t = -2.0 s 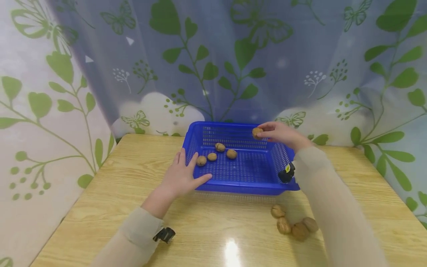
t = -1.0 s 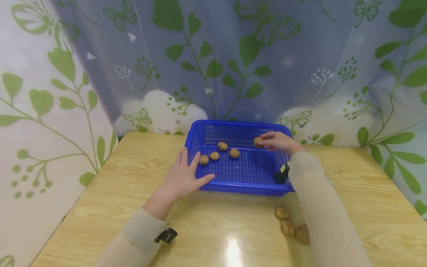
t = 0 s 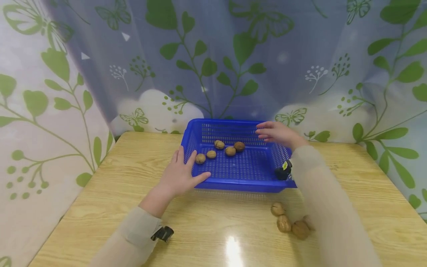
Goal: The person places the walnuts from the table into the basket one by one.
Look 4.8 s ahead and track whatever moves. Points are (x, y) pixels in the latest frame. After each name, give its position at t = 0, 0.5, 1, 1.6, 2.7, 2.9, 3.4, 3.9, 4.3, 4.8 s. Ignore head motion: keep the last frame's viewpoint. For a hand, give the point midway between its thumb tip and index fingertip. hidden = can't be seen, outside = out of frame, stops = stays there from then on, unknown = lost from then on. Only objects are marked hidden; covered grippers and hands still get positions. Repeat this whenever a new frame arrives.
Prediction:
light tan walnut: (278, 209) (278, 209) (278, 209) (278, 209) (281, 214) (282, 212) (289, 210) (296, 202) (299, 191) (287, 180)
right hand: (256, 130) (267, 138) (286, 162) (288, 199) (275, 207) (276, 206) (284, 204) (292, 195) (295, 185) (284, 175)

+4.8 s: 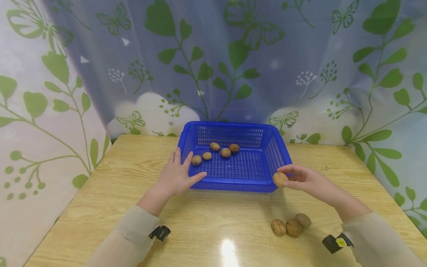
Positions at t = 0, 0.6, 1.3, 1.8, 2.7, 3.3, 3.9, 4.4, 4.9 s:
light tan walnut: (280, 179) (270, 161) (255, 140) (249, 131) (250, 141) (250, 141) (242, 153) stops
right hand: (276, 174) (267, 158) (253, 138) (248, 130) (249, 139) (249, 139) (250, 138) (252, 130) (258, 138)

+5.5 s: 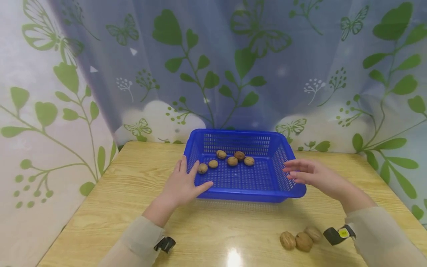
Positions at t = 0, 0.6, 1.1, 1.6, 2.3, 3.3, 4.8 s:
wrinkled golden walnut: (288, 240) (288, 240) (288, 240) (286, 238) (290, 224) (284, 182) (260, 138)
right hand: (284, 168) (296, 197) (282, 225) (280, 233) (286, 218) (280, 178) (258, 138)

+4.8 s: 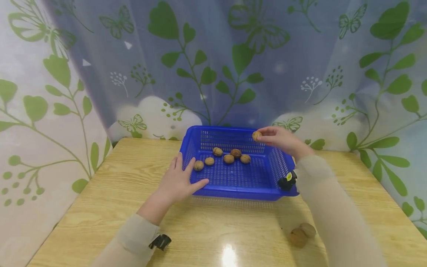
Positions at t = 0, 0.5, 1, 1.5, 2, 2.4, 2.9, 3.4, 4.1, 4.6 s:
wrinkled golden walnut: (257, 136) (256, 143) (255, 144) (256, 142) (250, 152) stops
right hand: (255, 136) (254, 141) (253, 143) (252, 141) (256, 138) (255, 139) (254, 136) (259, 132) (283, 163) (304, 179)

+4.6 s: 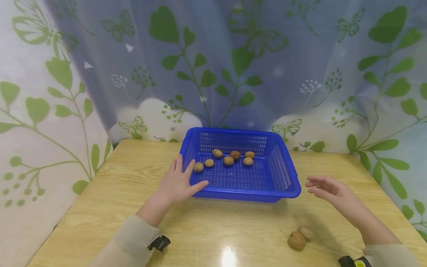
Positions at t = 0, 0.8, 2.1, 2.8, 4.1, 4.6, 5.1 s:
pale beige walnut: (306, 233) (306, 230) (308, 207) (294, 185) (258, 136) (259, 133) (258, 141)
right hand: (303, 181) (299, 225) (303, 201) (290, 180) (256, 136) (256, 134) (255, 141)

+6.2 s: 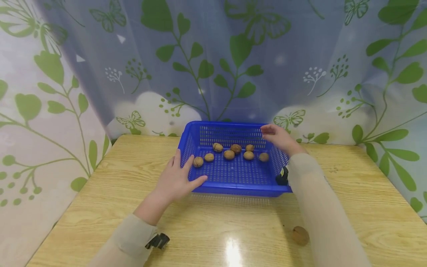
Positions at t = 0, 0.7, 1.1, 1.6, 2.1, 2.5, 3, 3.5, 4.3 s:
large brown walnut: (300, 235) (300, 235) (300, 235) (300, 235) (300, 235) (300, 235) (300, 235) (298, 236) (297, 216)
right hand: (260, 133) (258, 134) (258, 131) (267, 131) (288, 162) (297, 190) (292, 217) (290, 226) (291, 209)

